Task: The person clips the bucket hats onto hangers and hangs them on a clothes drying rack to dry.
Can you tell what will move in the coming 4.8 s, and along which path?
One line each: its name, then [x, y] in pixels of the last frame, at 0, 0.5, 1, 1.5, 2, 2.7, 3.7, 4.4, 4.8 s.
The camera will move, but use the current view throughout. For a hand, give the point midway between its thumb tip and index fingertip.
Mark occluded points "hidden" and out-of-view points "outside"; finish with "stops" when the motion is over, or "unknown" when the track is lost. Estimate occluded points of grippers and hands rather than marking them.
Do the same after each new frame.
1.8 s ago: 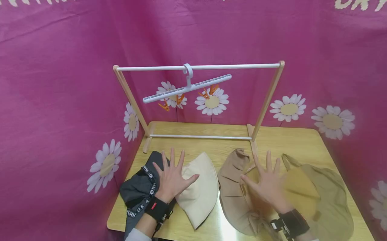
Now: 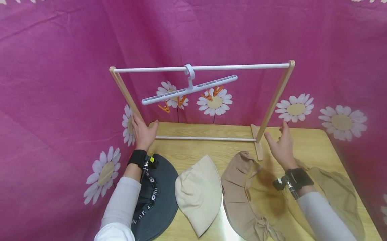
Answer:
wooden drying rack with white rails: [201, 68] [201, 68] [202, 69] [201, 69] [205, 69] [209, 70] [218, 69] [224, 68] [228, 68]
left hand: [150, 116] [144, 111] [143, 109] [142, 110] [143, 112] [146, 112] [152, 111] [156, 109] [159, 110]
right hand: [273, 126] [273, 121] [271, 113] [265, 112] [269, 113] [274, 117] [281, 117] [286, 117] [287, 115]

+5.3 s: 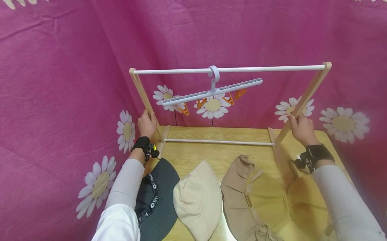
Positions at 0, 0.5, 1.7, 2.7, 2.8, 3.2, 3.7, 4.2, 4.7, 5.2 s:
left hand: [157, 113] [160, 114] [163, 113] [161, 126] [160, 129] [158, 142] [156, 162] [152, 175] [153, 180] [155, 179]
right hand: [290, 118] [293, 116] [295, 116] [280, 119] [273, 120] [242, 120] [211, 120] [198, 114] [192, 109] [189, 107]

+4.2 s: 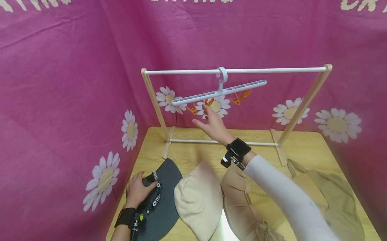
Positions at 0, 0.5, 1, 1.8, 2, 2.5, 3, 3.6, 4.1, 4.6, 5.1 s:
left hand: [154, 174] [154, 179] [157, 178] [160, 177] [161, 177] [161, 174] [163, 173] [163, 174] [161, 172] [162, 170] [159, 164]
right hand: [200, 113] [194, 109] [191, 107] [188, 109] [189, 110] [190, 110] [190, 111] [190, 113] [194, 114] stops

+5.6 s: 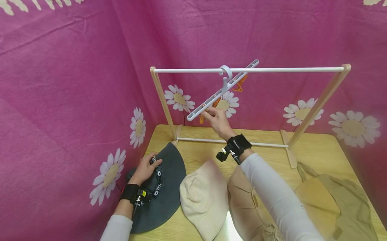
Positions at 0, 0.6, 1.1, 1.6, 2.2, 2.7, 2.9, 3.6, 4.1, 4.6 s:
white hanger with orange clips: [224, 90] [223, 90] [222, 90] [222, 90] [220, 91] [220, 91] [220, 91] [220, 91] [219, 91] [211, 91]
black bucket hat with lettered band: [157, 185] [158, 171] [166, 161] [174, 155] [178, 151] [178, 145] [178, 144] [177, 140] [177, 137] [180, 137]
left hand: [166, 156] [167, 145] [176, 138] [186, 136] [191, 133] [192, 129] [193, 128] [194, 126] [194, 125] [191, 124]

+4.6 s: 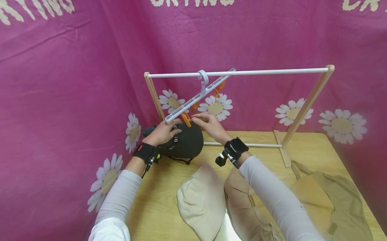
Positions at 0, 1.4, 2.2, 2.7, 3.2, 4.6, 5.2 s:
left hand: [186, 127] [179, 151] [194, 168] [197, 172] [199, 175] [201, 171] [206, 164]
right hand: [195, 119] [204, 109] [199, 105] [199, 106] [199, 106] [199, 111] [198, 110]

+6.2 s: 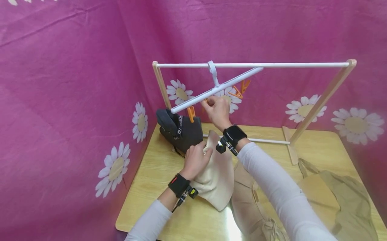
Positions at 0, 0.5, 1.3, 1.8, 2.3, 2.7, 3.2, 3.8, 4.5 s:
cream bucket hat: [215, 171] [215, 166] [215, 158] [216, 154] [215, 151] [210, 148] [204, 140] [203, 128] [209, 134]
left hand: [212, 145] [211, 141] [213, 130] [212, 126] [211, 121] [208, 120] [203, 118] [205, 120] [221, 103]
right hand: [205, 104] [206, 104] [207, 105] [207, 105] [206, 104] [207, 104] [211, 102] [228, 108] [257, 125]

